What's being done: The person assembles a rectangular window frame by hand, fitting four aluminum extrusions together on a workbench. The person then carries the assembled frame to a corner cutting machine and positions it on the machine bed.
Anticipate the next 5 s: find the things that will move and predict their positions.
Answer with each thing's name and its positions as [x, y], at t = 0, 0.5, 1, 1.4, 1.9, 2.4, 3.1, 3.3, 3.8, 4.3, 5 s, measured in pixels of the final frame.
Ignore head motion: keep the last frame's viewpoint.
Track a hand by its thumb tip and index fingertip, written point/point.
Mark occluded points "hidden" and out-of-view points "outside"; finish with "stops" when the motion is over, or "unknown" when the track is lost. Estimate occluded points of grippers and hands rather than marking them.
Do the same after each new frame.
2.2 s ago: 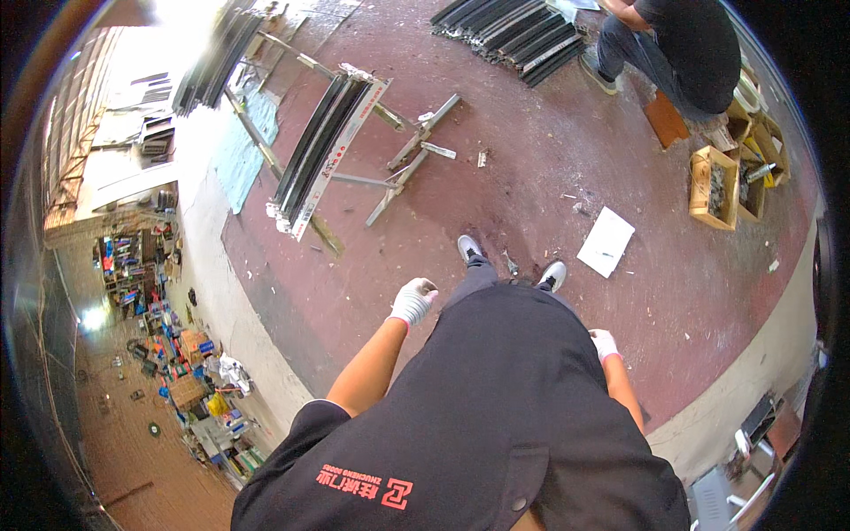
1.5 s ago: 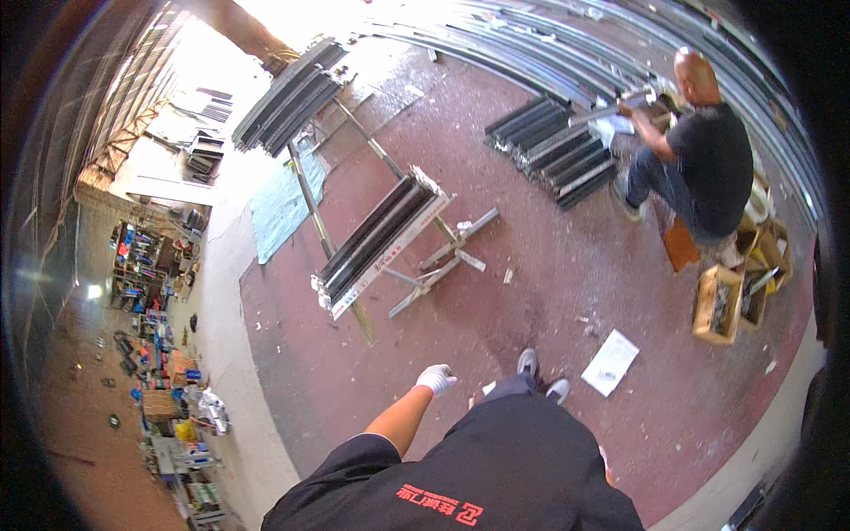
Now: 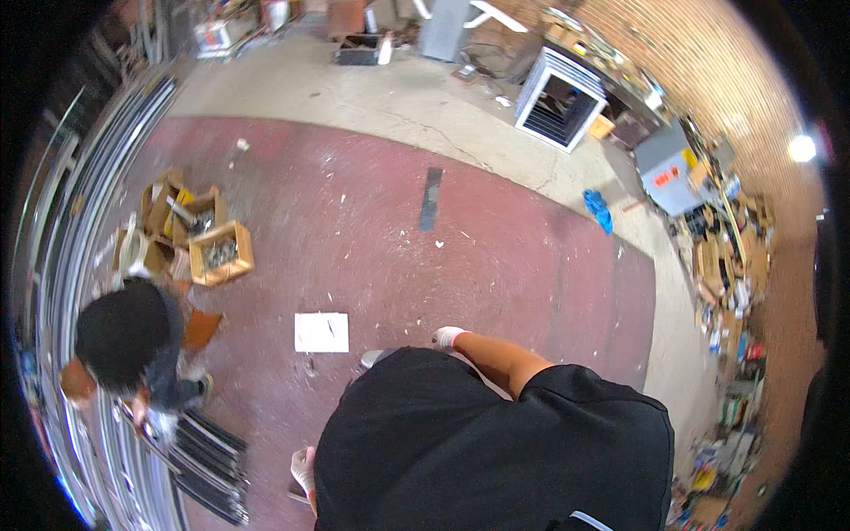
black pen: [331, 329] [331, 329] [331, 329] [331, 329] [331, 329] [331, 329] [311, 331] [311, 331] [313, 331] [327, 329] [327, 329]
left hand: [310, 451]/[307, 452] [411, 501]/[414, 503] [433, 458]/[444, 454] [414, 467]/[424, 462] [408, 443]/[403, 446] [372, 459]/[370, 465] [366, 453]/[365, 464] [366, 455]/[366, 467] [364, 455]/[364, 466] [362, 450]/[360, 461] [397, 429]/[391, 443]
right hand: [434, 348]/[434, 344] [411, 308]/[409, 302] [373, 335]/[371, 336] [411, 309]/[405, 308] [366, 309]/[367, 305] [333, 319]/[330, 315] [315, 335]/[315, 335] [315, 336]/[315, 335] [315, 338]/[315, 337] [324, 326]/[323, 322] [370, 295]/[373, 292]

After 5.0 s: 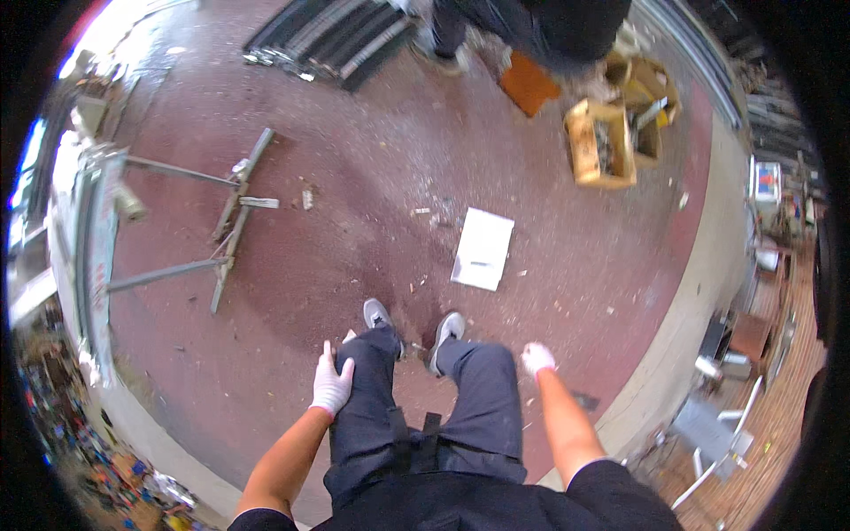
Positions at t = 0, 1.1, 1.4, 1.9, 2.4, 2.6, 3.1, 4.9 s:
left hand: [349, 363]/[327, 344] [335, 502]/[332, 493] [244, 485]/[239, 474] [294, 515]/[296, 511] [228, 483]/[223, 472] [226, 484]/[222, 474] [214, 484]/[214, 479] [91, 332]/[95, 332]
right hand: [524, 349]/[524, 349] [464, 403]/[461, 385] [403, 518]/[411, 500] outside/[375, 524] [356, 506]/[364, 494] [316, 490]/[322, 476] [228, 423]/[236, 413] [73, 154]/[73, 151]

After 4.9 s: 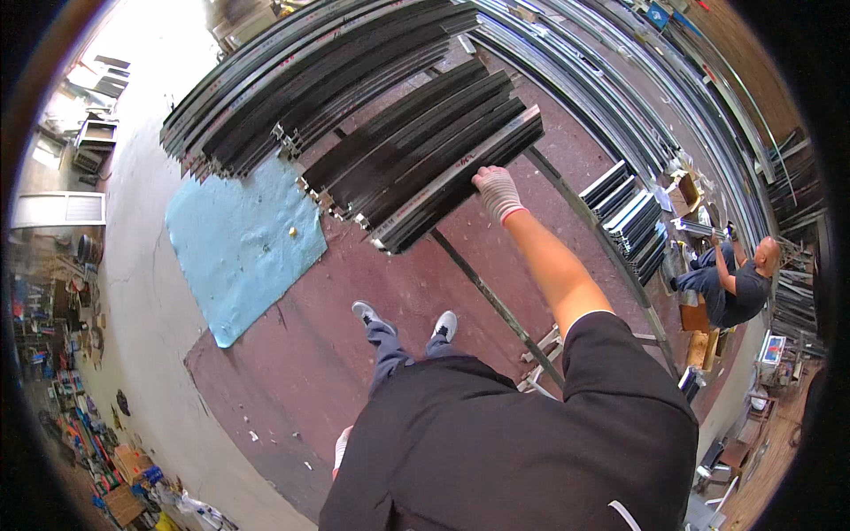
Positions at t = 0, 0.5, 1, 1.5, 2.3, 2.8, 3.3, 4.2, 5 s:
long black aluminum extrusion: [460, 182] [403, 124] [596, 235] [672, 338] [697, 338] [654, 382] [641, 423] [675, 510] [675, 510]
long black aluminum extrusion: [442, 162] [442, 162] [445, 159] [445, 159] [523, 207] [508, 215] [528, 222] [506, 223] [506, 223]
short black aluminum extrusion: [685, 382] [685, 382] [685, 382] [685, 382] [685, 382] [685, 382] [685, 382] [685, 382] [656, 427]
left hand: [357, 430]/[357, 428] [347, 317]/[345, 308] [432, 220]/[431, 206] [415, 201]/[423, 179] [473, 266]/[484, 238] [444, 267]/[431, 237] [460, 281]/[463, 240] [424, 310]/[429, 286] [399, 415]/[393, 397]
right hand: [481, 189]/[478, 182] [522, 199]/[521, 196] [604, 318]/[616, 304] [607, 367]/[625, 362] [603, 355]/[621, 345] [570, 406]/[579, 408] [558, 394]/[593, 397] [606, 450]/[616, 454] [636, 413]/[642, 412]

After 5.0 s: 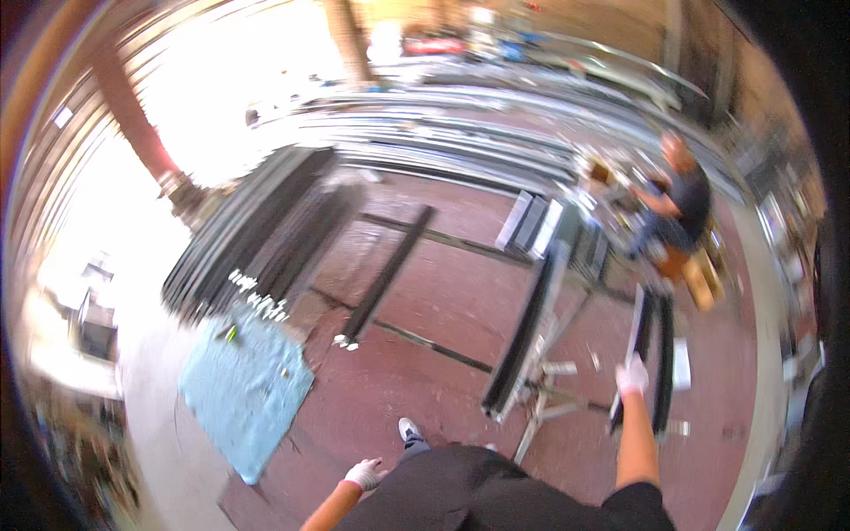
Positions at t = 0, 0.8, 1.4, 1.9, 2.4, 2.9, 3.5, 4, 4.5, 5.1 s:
long black aluminum extrusion: [389, 273] [389, 273] [389, 273] [389, 273] [389, 273] [399, 266] [418, 278] [416, 262] [389, 270] [394, 280]
short black aluminum extrusion: [636, 356] [499, 336] [441, 330] [465, 294] [485, 298] [528, 281] [509, 346] [455, 372] [406, 396] [401, 405]
left hand: [387, 472]/[380, 461] [502, 365]/[496, 355] [425, 327]/[428, 319] [440, 277]/[460, 276] [464, 272]/[475, 269] [369, 309]/[363, 307] [384, 334]/[386, 340] [377, 335]/[376, 330] [340, 328]/[347, 312] [339, 335]/[352, 318]
right hand: [622, 366]/[630, 362] [519, 384]/[526, 369] [464, 326]/[458, 328] [481, 278]/[460, 295] [496, 270]/[476, 280] [545, 263]/[524, 267] [508, 347]/[539, 345] [471, 384]/[492, 378] [423, 409]/[426, 407] [412, 408]/[413, 407]

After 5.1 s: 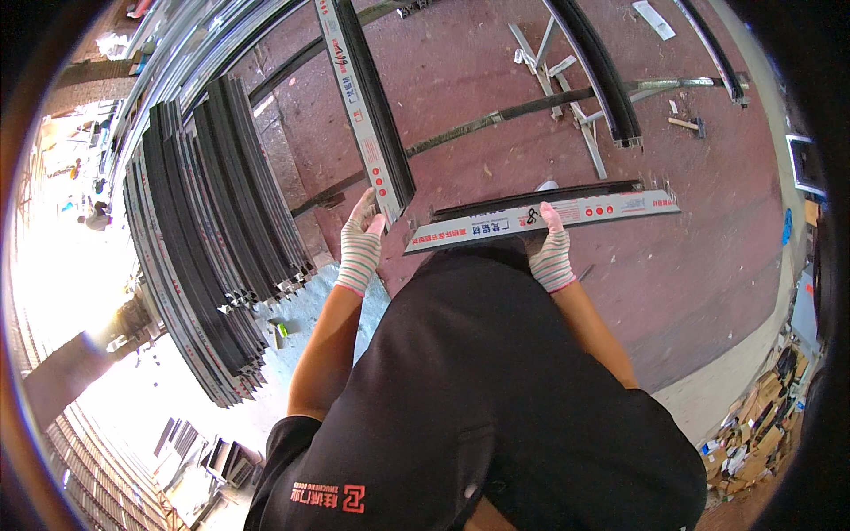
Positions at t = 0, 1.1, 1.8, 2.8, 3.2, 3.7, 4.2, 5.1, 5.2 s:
long black aluminum extrusion: [363, 104] [377, 112] [377, 105] [381, 109] [381, 109] [382, 111] [376, 105] [370, 109] [370, 109]
left hand: [379, 218]/[369, 188] [419, 261]/[380, 201] [418, 257]/[380, 198] [405, 249]/[378, 197] [406, 252]/[378, 196] [404, 252]/[378, 198] [399, 257]/[371, 199] [380, 182]/[402, 190] [381, 182]/[404, 190]

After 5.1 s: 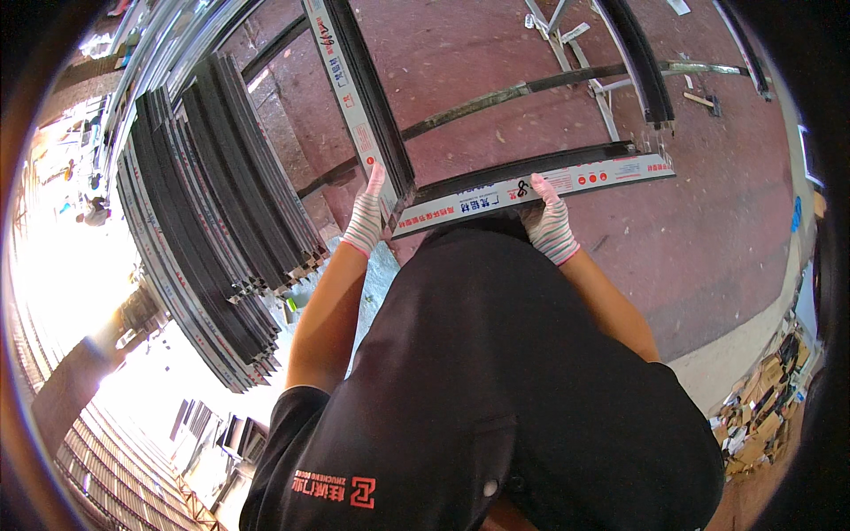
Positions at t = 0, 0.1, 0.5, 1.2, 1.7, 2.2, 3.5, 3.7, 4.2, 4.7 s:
long black aluminum extrusion: [356, 96] [356, 96] [356, 93] [351, 98] [326, 37] [297, 35] [284, 52] [296, 72] [294, 122] [300, 116]
short black aluminum extrusion: [534, 185] [535, 185] [533, 184] [541, 184] [649, 131] [692, 142] [640, 131] [601, 112] [519, 125] [505, 117]
left hand: [374, 164]/[397, 169] [375, 165]/[399, 170] [371, 158]/[402, 163] [390, 164]/[393, 163] [398, 103]/[417, 99] [396, 97]/[442, 103] [372, 117]/[396, 112] [372, 134]/[386, 125] [366, 169]/[370, 166] [372, 163]/[374, 161]
right hand: [535, 179]/[530, 177] [536, 179]/[530, 177] [537, 178]/[531, 176] [544, 178]/[532, 174] [599, 146]/[572, 91] [667, 149]/[617, 75] [584, 151]/[556, 92] [526, 139]/[512, 117] [460, 164]/[460, 157] [455, 157]/[457, 151]

